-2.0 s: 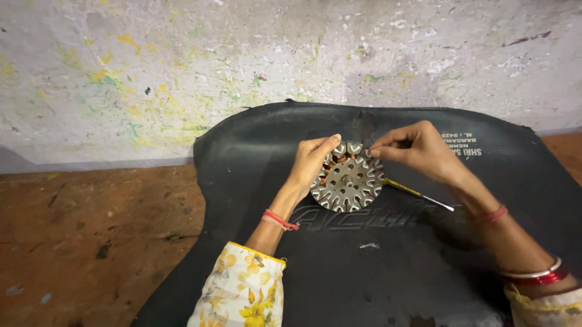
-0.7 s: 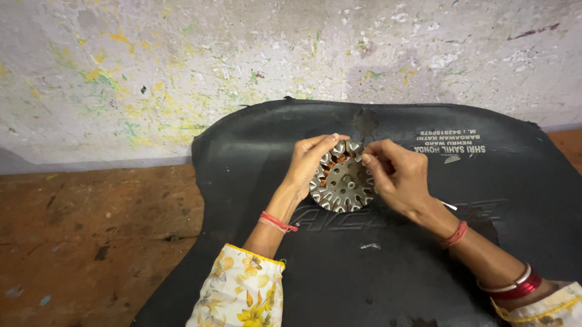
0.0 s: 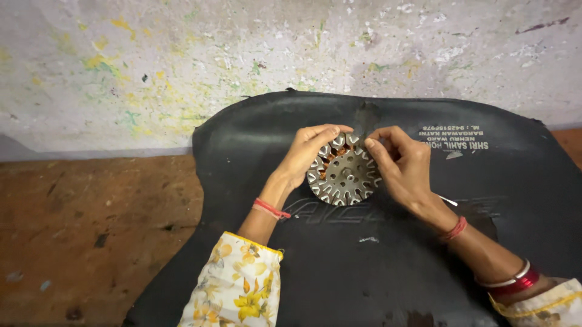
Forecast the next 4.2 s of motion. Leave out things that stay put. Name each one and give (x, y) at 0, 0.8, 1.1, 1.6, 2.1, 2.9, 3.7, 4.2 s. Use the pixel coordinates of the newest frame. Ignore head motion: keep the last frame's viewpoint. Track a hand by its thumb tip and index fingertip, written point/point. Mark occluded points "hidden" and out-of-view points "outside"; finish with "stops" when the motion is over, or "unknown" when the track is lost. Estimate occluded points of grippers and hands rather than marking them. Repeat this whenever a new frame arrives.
thin copper wire: (363, 141) (353, 146) (351, 147) (349, 148) (351, 152) (368, 151) hidden hidden
left hand: (335, 130)/(350, 133) (340, 133)/(345, 132) (342, 132)/(345, 133) (341, 131)/(344, 136) (342, 124)/(343, 141) (352, 156)/(351, 151) (348, 159)/(346, 154) (347, 158)/(346, 155)
right hand: (371, 141)/(373, 139) (362, 152)/(366, 148) (362, 155)/(364, 150) (359, 158)/(361, 150) (360, 167)/(362, 164) (374, 150)/(377, 146) (492, 217)/(491, 225) (511, 153)/(504, 164)

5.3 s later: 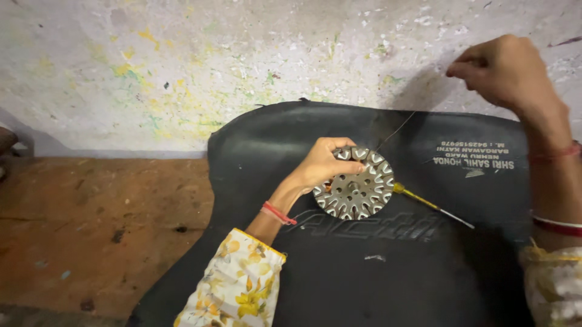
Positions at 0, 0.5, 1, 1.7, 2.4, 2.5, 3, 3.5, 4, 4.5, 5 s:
thin copper wire: (405, 123) hidden hidden hidden (376, 146) (378, 145) (365, 143) (369, 139) (361, 147) (366, 162) (386, 187)
left hand: (362, 169)/(360, 162) (362, 165)/(361, 157) (362, 166)/(362, 160) (366, 167)/(364, 161) (367, 167)/(365, 161) (367, 167)/(365, 161) (359, 143)/(364, 144) (348, 130)/(355, 151) (347, 141)/(345, 143) (349, 142)/(348, 144) (365, 163)/(365, 161)
right hand: (454, 67)/(460, 69) (425, 95)/(423, 63) (512, 107)/(548, 60) (393, 157)/(376, 139) (381, 143)/(382, 136) (384, 141)/(384, 133) (368, 142)/(369, 138) (377, 139)/(381, 135) (372, 150)/(368, 145) (380, 165)/(367, 159) (396, 190)/(382, 188)

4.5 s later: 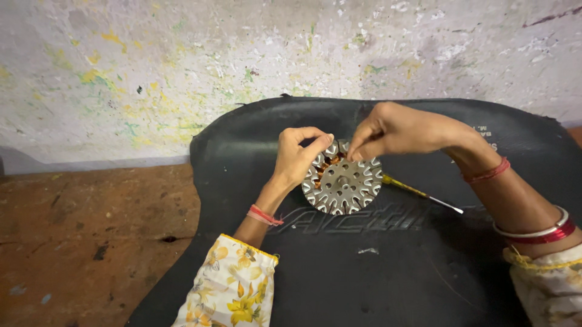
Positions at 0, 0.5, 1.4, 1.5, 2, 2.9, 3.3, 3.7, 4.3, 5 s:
thin copper wire: (346, 157) (368, 181) (347, 140) (352, 137) (346, 134) (355, 171) (375, 165) (361, 139) (349, 139) (338, 146)
left hand: (329, 139)/(329, 141) (346, 159)/(346, 156) (346, 154)/(346, 143) (337, 144)/(348, 138) (324, 134)/(330, 145) (334, 138)/(327, 139) (346, 156)/(340, 155) (345, 159)/(337, 158) (338, 141)/(348, 152) (330, 136)/(327, 152)
right hand: (360, 160)/(348, 154) (378, 184)/(364, 182) (354, 138)/(352, 133) (351, 137)/(351, 135) (352, 135)/(353, 131) (366, 175)/(351, 171) (384, 167)/(373, 162) (370, 133)/(369, 128) (353, 139)/(353, 136) (352, 144)/(339, 140)

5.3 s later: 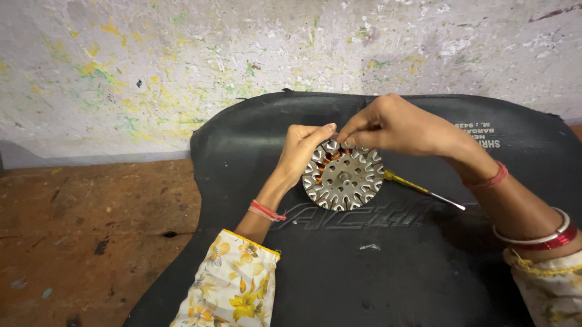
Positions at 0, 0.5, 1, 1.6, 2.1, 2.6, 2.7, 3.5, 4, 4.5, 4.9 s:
thin copper wire: (339, 143) (342, 145) (353, 151) (348, 142) (343, 146) (349, 144) (344, 143) (345, 147) (360, 176) (369, 133) (370, 132)
left hand: (330, 128)/(339, 138) (334, 135)/(343, 132) (335, 131)/(337, 148) (333, 131)/(337, 143) (332, 132)/(337, 140) (333, 130)/(337, 141) (333, 131)/(338, 140) (333, 131)/(340, 134) (334, 132)/(343, 135) (332, 131)/(343, 136) (339, 126)/(349, 121)
right hand: (353, 144)/(340, 137) (354, 149)/(340, 136) (360, 151)/(353, 138) (359, 142)/(351, 134) (355, 144)/(344, 138) (356, 145)/(347, 136) (356, 141)/(344, 136) (358, 143)/(341, 143) (376, 177)/(354, 181) (372, 129)/(377, 129) (371, 132)/(372, 129)

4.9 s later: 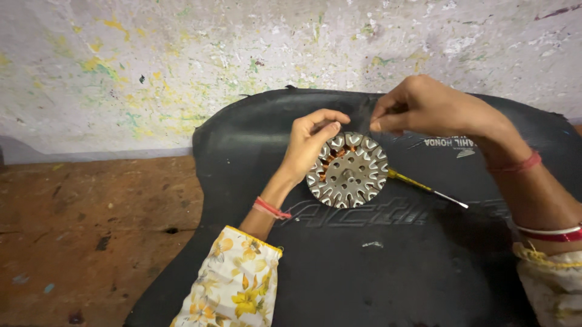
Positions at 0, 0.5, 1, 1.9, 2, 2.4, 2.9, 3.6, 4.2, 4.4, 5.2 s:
thin copper wire: (371, 130) (372, 133) (359, 135) (361, 132) (357, 130) (359, 123) (481, 228) hidden hidden hidden (351, 134)
left hand: (340, 123)/(350, 119) (350, 169)/(356, 154) (352, 167)/(357, 152) (328, 103)/(343, 120) (344, 118)/(349, 125) (351, 126)/(359, 131) (344, 116)/(349, 118) (340, 119)/(343, 125) (339, 117)/(345, 119) (344, 128)/(347, 127) (332, 129)/(334, 132)
right hand: (372, 130)/(373, 127) (375, 135)/(375, 127) (364, 133)/(364, 126) (362, 137)/(361, 139) (364, 130)/(367, 133) (363, 121)/(366, 131) (450, 189)/(437, 194) (453, 39)/(446, 45) (431, 90)/(431, 83) (397, 108)/(389, 61) (360, 130)/(359, 119)

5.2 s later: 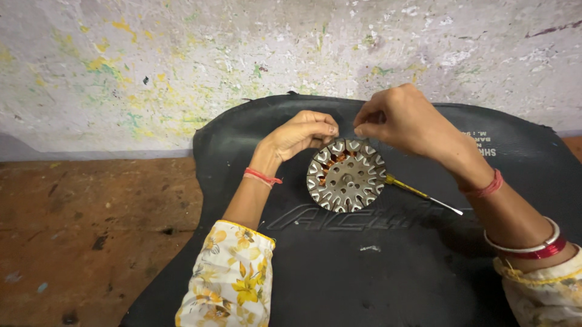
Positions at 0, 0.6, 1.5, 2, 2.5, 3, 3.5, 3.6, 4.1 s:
thin copper wire: (351, 135) (353, 139) (357, 160) (379, 186) (379, 139) (364, 130) (360, 129) (354, 130) (351, 131)
left hand: (333, 130)/(335, 133) (336, 132)/(343, 133) (336, 140)/(344, 140) (349, 126)/(357, 138) (354, 158)/(353, 142) (354, 155)/(355, 141) (355, 155)/(353, 140) (355, 154)/(353, 129) (332, 125)/(341, 124)
right hand: (360, 131)/(359, 120) (365, 142)/(360, 135) (362, 167)/(354, 157) (390, 193)/(381, 189) (387, 136)/(384, 129) (372, 115)/(371, 111) (364, 125)/(363, 121) (360, 129)/(358, 126) (359, 130)/(361, 127)

